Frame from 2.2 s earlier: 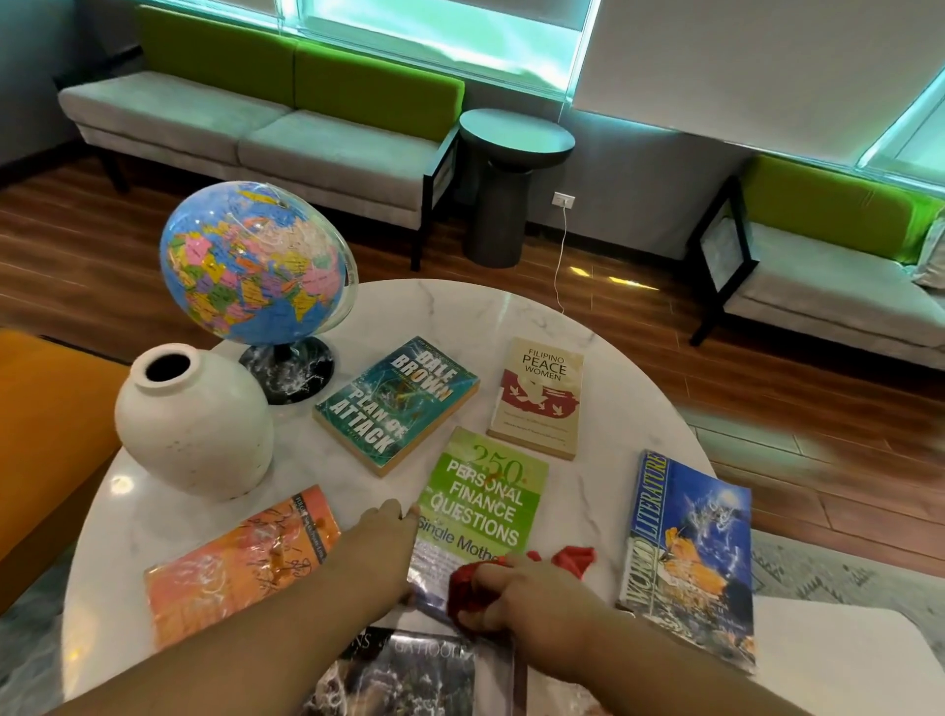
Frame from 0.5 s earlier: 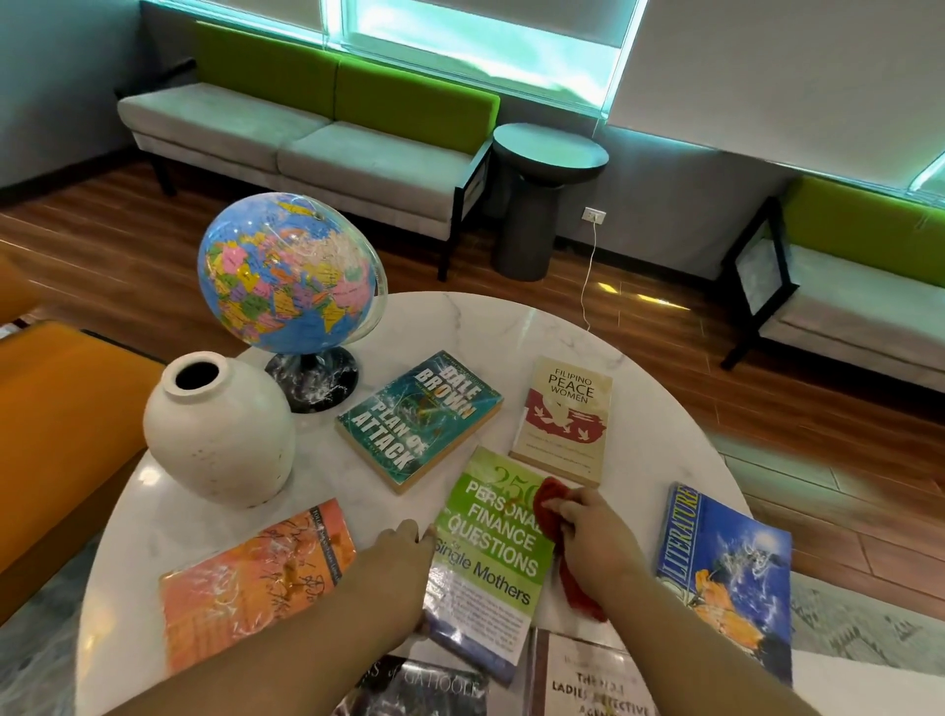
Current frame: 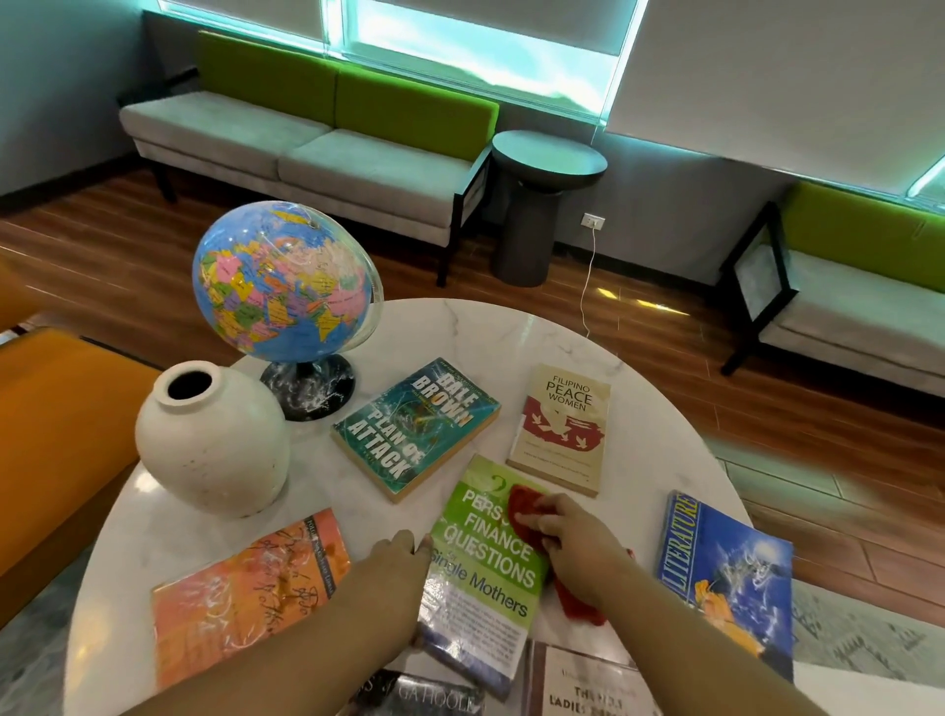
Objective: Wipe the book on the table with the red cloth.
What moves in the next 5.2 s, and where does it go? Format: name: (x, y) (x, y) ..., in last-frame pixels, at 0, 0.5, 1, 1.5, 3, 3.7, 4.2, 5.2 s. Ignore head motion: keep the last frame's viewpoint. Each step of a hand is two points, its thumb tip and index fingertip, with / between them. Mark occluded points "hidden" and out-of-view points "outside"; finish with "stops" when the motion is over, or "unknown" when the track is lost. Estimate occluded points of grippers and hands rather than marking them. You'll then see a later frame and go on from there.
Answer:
red cloth: (534, 523) (525, 503) (527, 530) (510, 562) (463, 553) (461, 588) (451, 583) (436, 577)
left hand: (427, 631)/(432, 522) (420, 627)/(431, 523) (427, 630)/(432, 527) (424, 633)/(431, 537) (433, 624)/(433, 519) (432, 623)/(419, 550) (425, 618)/(421, 543) (413, 615)/(420, 543)
right hand: (536, 530)/(516, 515) (518, 516)/(512, 501) (515, 522)/(519, 517) (508, 560)/(506, 546) (473, 578)/(447, 543) (469, 625)/(435, 596) (464, 607)/(425, 579) (443, 614)/(411, 587)

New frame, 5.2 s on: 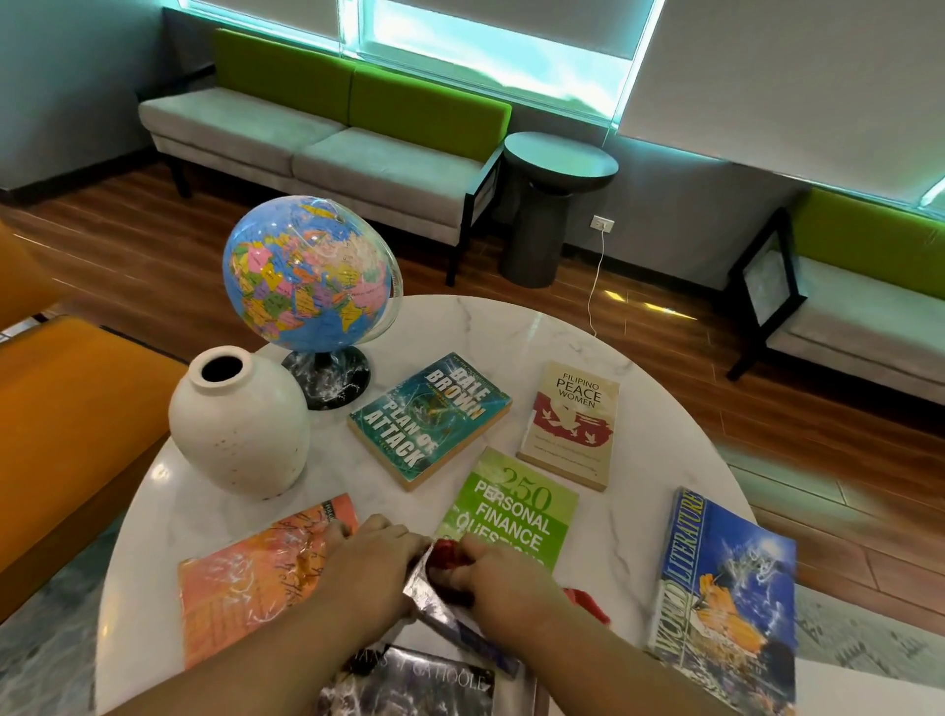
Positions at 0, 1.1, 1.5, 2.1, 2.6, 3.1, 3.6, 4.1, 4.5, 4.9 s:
red cloth: (449, 562) (442, 590) (433, 574) (467, 567) (471, 526) (469, 512) (452, 557) (541, 512) (517, 495) (508, 501)
left hand: (427, 598)/(433, 529) (426, 587)/(428, 541) (423, 583)/(433, 534) (435, 584)/(442, 523) (438, 584)/(442, 510) (438, 584)/(437, 503) (439, 583)/(425, 490) (459, 579)/(455, 492) stops
right hand: (455, 597)/(425, 571) (459, 622)/(423, 599) (441, 608)/(416, 583) (469, 588)/(449, 562) (477, 546)/(454, 512) (491, 536)/(453, 496) (459, 578)/(441, 553) (536, 515)/(517, 499) (508, 494)/(504, 491) (506, 500)/(496, 493)

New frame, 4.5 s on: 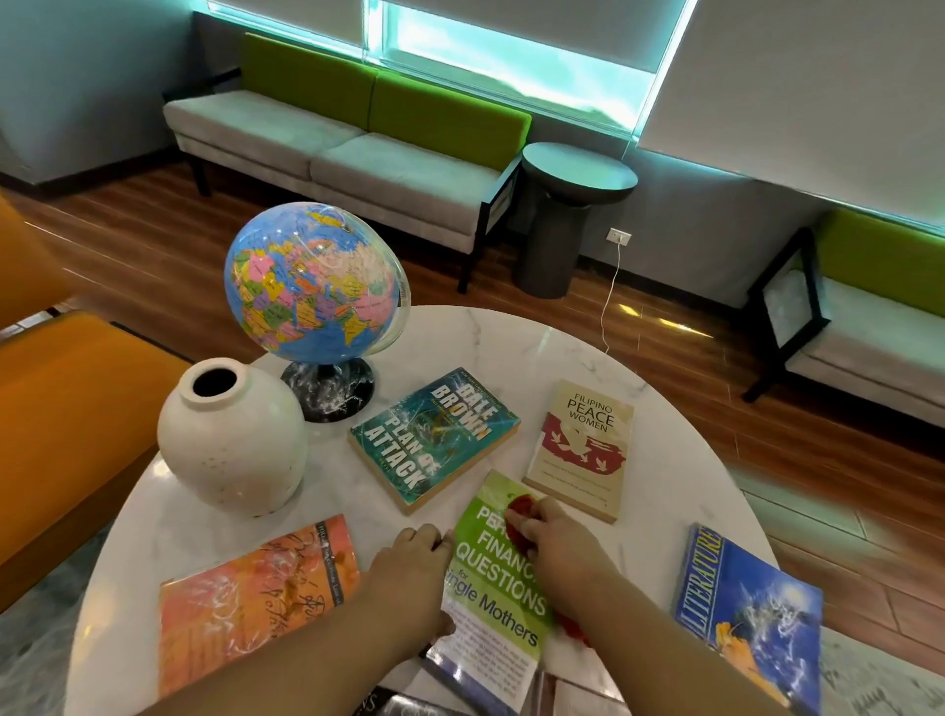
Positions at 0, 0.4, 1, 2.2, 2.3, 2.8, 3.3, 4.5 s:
red cloth: (521, 526) (512, 531) (501, 488) (484, 554) (522, 576) (553, 520) (508, 539) (486, 565)
left hand: (457, 618)/(457, 520) (457, 621)/(455, 520) (457, 617)/(456, 514) (460, 616)/(457, 515) (459, 616)/(457, 515) (454, 620)/(455, 518) (425, 624)/(433, 551) (423, 626)/(429, 563)
right hand: (512, 524)/(508, 520) (510, 531)/(499, 521) (501, 514)/(480, 478) (501, 584)/(463, 558) (520, 591)/(498, 568) (555, 511)/(553, 450) (510, 568)/(491, 520) (497, 595)/(469, 551)

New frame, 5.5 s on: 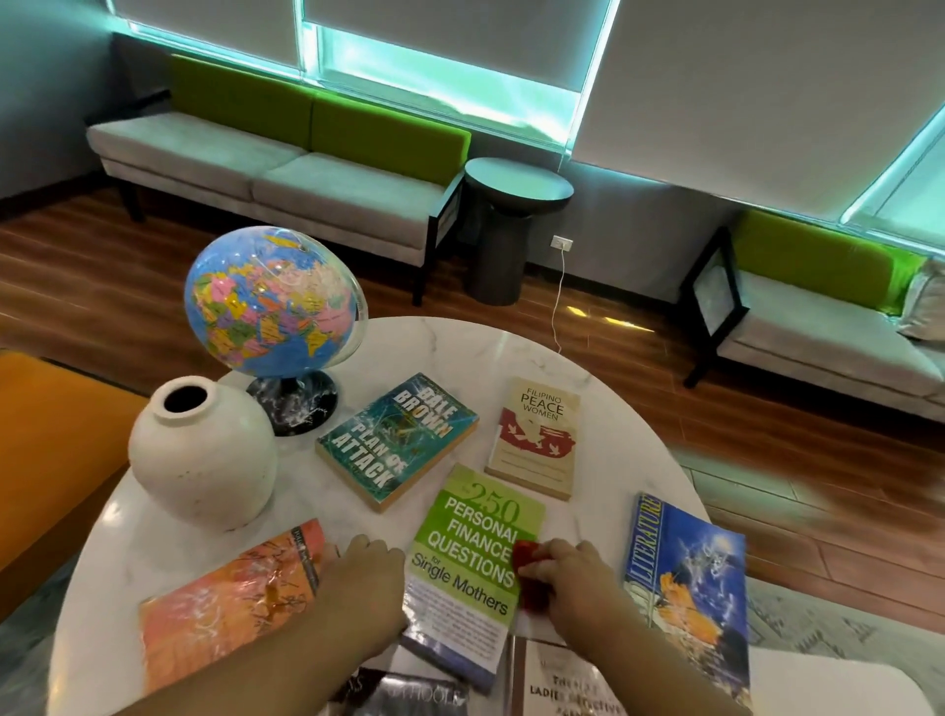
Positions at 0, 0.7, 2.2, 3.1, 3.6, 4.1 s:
red cloth: (530, 573) (554, 572) (590, 529) (730, 661) outside outside
green personal finance book: (468, 570) (476, 568) (543, 420) (539, 427) stops
brown Ladies' Detective Agency book: (565, 685) (565, 685) (565, 685) (565, 685) outside (536, 659)
blue World Literature book: (690, 590) (690, 590) (690, 590) (690, 590) (690, 590) (676, 567)
left hand: (409, 609)/(399, 563) (452, 628)/(412, 575) (491, 462)/(503, 451) (522, 614)/(528, 615) outside (489, 635)/(487, 632)
right hand: (534, 583)/(509, 556) (561, 580)/(530, 550) (573, 473)/(564, 449) (684, 608)/(675, 616) outside (625, 656)/(602, 655)

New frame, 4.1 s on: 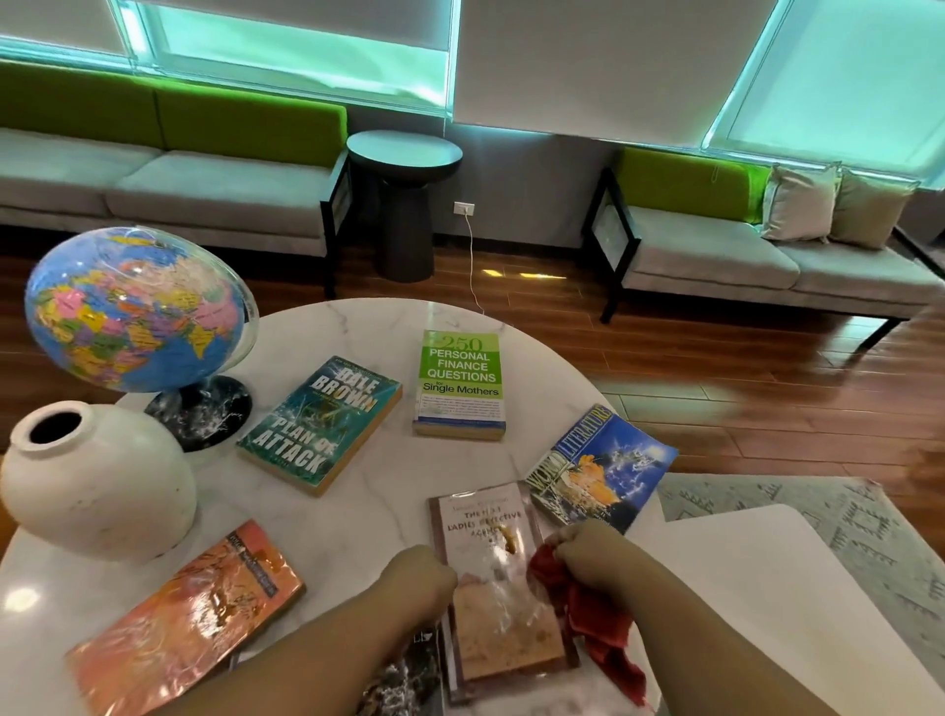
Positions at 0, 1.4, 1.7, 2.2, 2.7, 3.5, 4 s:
red cloth: (591, 613) (531, 586) (529, 572) (533, 575) (552, 558) (536, 542) (566, 559)
brown Ladies' Detective Agency book: (499, 586) (485, 564) stops
left hand: (443, 573)/(443, 572) (455, 618)/(444, 529) (445, 619)/(442, 545) (435, 613)/(437, 549) (436, 624)/(434, 546) (427, 616)/(434, 536) (429, 618)/(434, 532)
right hand: (564, 553)/(546, 559) (531, 584)/(514, 560) (531, 572)/(521, 572) (532, 559)/(519, 559) (538, 505)/(522, 493) (521, 513)/(506, 488) (524, 497)/(516, 494)

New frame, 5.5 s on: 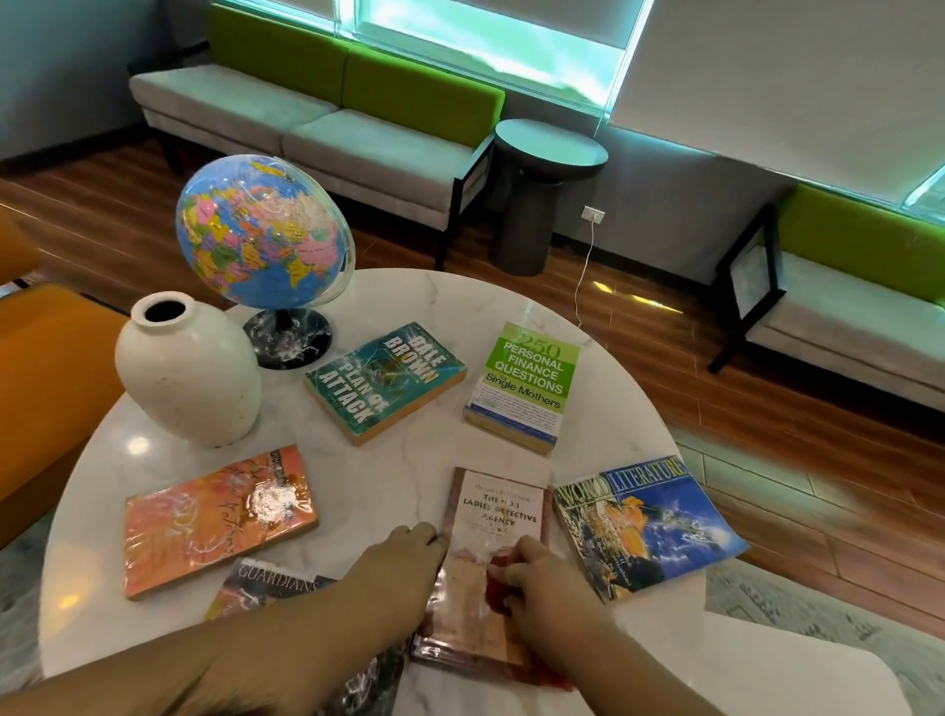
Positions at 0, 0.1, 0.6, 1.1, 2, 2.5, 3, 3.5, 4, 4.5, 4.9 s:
red cloth: (501, 586) (508, 572) (495, 586) (464, 593) (489, 622) (522, 627) (476, 662) (462, 648) (490, 680) (503, 646) (544, 617)
left hand: (419, 600)/(450, 527) (421, 602)/(451, 531) (419, 599)/(449, 529) (430, 607)/(454, 523) (433, 602)/(456, 519) (436, 613)/(456, 523) (434, 608)/(457, 520) (437, 636)/(456, 515) (423, 636)/(451, 514) (426, 619)/(448, 515) (418, 616)/(448, 517)
right hand: (498, 583)/(480, 556) (506, 565)/(490, 542) (488, 585)/(477, 570) (458, 589)/(440, 571) (488, 621)/(467, 598) (518, 625)/(495, 604) (472, 663)/(454, 639) (461, 646)/(440, 626) (449, 587)/(429, 568) (474, 578)/(455, 560) (517, 543)/(501, 518)

